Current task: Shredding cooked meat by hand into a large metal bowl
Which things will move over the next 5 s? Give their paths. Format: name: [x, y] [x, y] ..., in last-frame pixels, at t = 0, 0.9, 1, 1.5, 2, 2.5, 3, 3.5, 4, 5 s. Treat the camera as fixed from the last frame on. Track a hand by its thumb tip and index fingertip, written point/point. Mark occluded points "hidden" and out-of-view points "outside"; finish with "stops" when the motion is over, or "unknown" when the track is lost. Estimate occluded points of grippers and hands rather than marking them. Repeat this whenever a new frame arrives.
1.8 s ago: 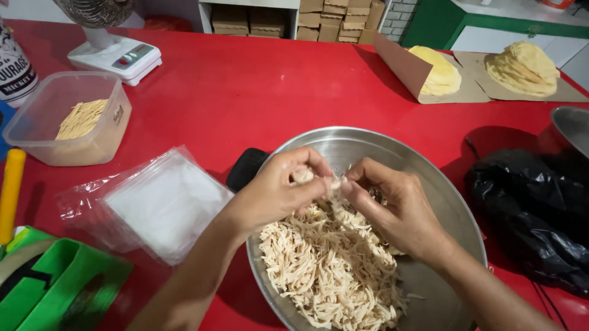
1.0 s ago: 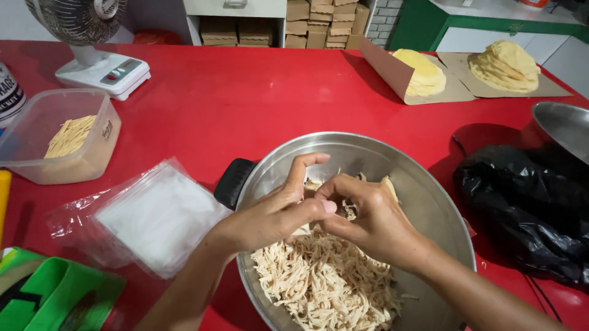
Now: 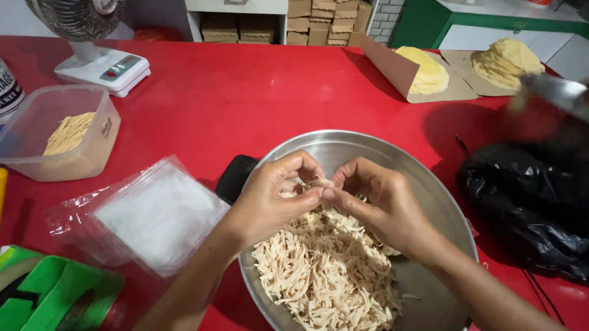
left hand: [328, 193]/[320, 187] [330, 203]/[326, 188] [330, 211]/[324, 194] [320, 191]/[316, 184] [327, 196]/[323, 191] [327, 197]/[322, 194] [330, 194]/[323, 188] [327, 198]/[323, 195] [311, 196]/[322, 182] [332, 197]/[324, 183]
right hand: [326, 195]/[333, 192] [326, 203]/[333, 190] [326, 209]/[334, 193] [337, 180]/[346, 169] [325, 197]/[338, 179] [322, 199]/[327, 190] [331, 194]/[335, 189] [331, 196]/[334, 193] [344, 182]/[335, 186] [352, 177]/[360, 174]

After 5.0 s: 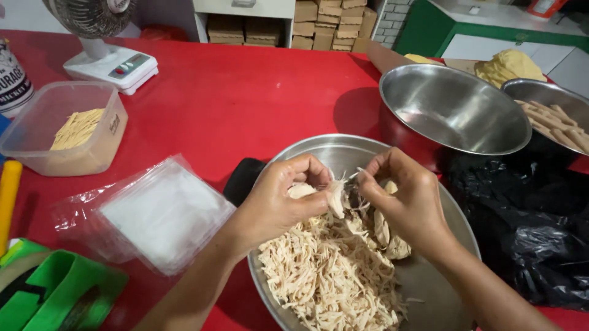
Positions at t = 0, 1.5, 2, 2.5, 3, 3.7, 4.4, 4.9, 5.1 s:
piece of cooked chicken: [324, 194] [317, 188] [318, 183] [324, 195] [294, 173] [329, 195] [332, 183] [328, 187] [330, 194]
left hand: [339, 198]/[331, 184] [336, 194]/[330, 184] [323, 178]/[320, 173] [339, 202]/[333, 196] [302, 165]/[306, 153] [332, 203]/[328, 202] [335, 186]/[330, 196] [335, 192]/[335, 191] [333, 203]/[331, 199]
right hand: [358, 179]/[366, 177] [333, 203]/[340, 195] [350, 185]/[355, 184] [339, 203]/[349, 192] [350, 188]/[364, 174] [343, 199]/[358, 186] [346, 185]/[361, 170] [340, 196]/[358, 182] [344, 203]/[351, 187]

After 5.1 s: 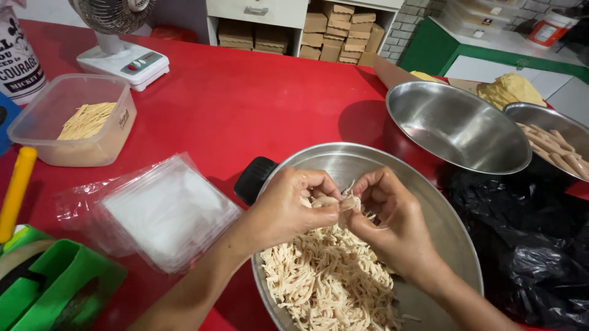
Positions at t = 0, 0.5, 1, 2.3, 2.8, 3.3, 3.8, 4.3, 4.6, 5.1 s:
piece of cooked chicken: [335, 202] [325, 190] [324, 189] [331, 197] [316, 193] [320, 192] [329, 189] [330, 196] [323, 183] [337, 191]
left hand: [337, 211]/[336, 207] [338, 202]/[335, 189] [336, 202]/[330, 195] [344, 203]/[335, 203] [337, 198]/[332, 189] [334, 183]/[334, 182] [354, 194]/[359, 178] [344, 201]/[339, 190] [328, 182]/[328, 176] [344, 200]/[336, 194]
right hand: [348, 211]/[356, 196] [342, 204]/[345, 197] [368, 192]/[371, 186] [348, 206]/[351, 209] [375, 182]/[373, 180] [363, 186]/[356, 174] [336, 203]/[340, 200] [342, 206]/[349, 211] [366, 174]/[368, 179] [342, 206]/[343, 208]

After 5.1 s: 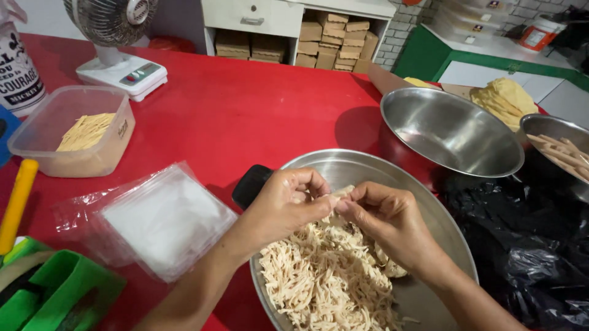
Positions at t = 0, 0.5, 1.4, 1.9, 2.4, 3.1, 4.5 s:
left hand: [339, 206]/[331, 199] [328, 205]/[325, 200] [340, 208]/[341, 205] [342, 195]/[341, 188] [339, 203]/[338, 192] [336, 203]/[333, 198] [336, 201]/[334, 197]
right hand: [337, 212]/[338, 213] [358, 196]/[355, 200] [333, 206]/[338, 205] [358, 196]/[344, 183] [338, 205]/[341, 205] [375, 180]/[371, 171] [372, 178]/[366, 181]

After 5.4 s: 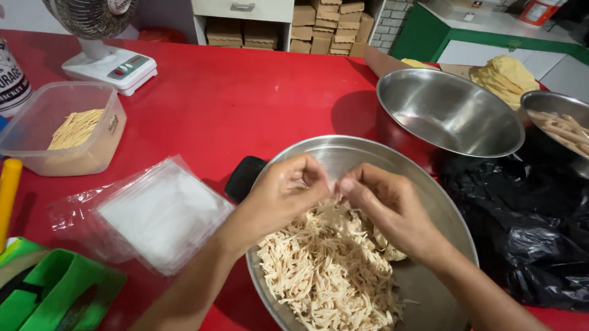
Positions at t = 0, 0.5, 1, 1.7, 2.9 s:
piece of cooked chicken: [329, 189] [315, 209] [327, 186] [318, 184] [315, 188]
left hand: [332, 182]/[328, 179] [324, 167]/[314, 135] [325, 193]/[334, 171] [329, 199]/[330, 190] [332, 200]/[327, 191]
right hand: [345, 187]/[340, 196] [313, 222]/[318, 189] [345, 177]/[343, 191] [333, 189]/[336, 186] [329, 196]/[335, 182]

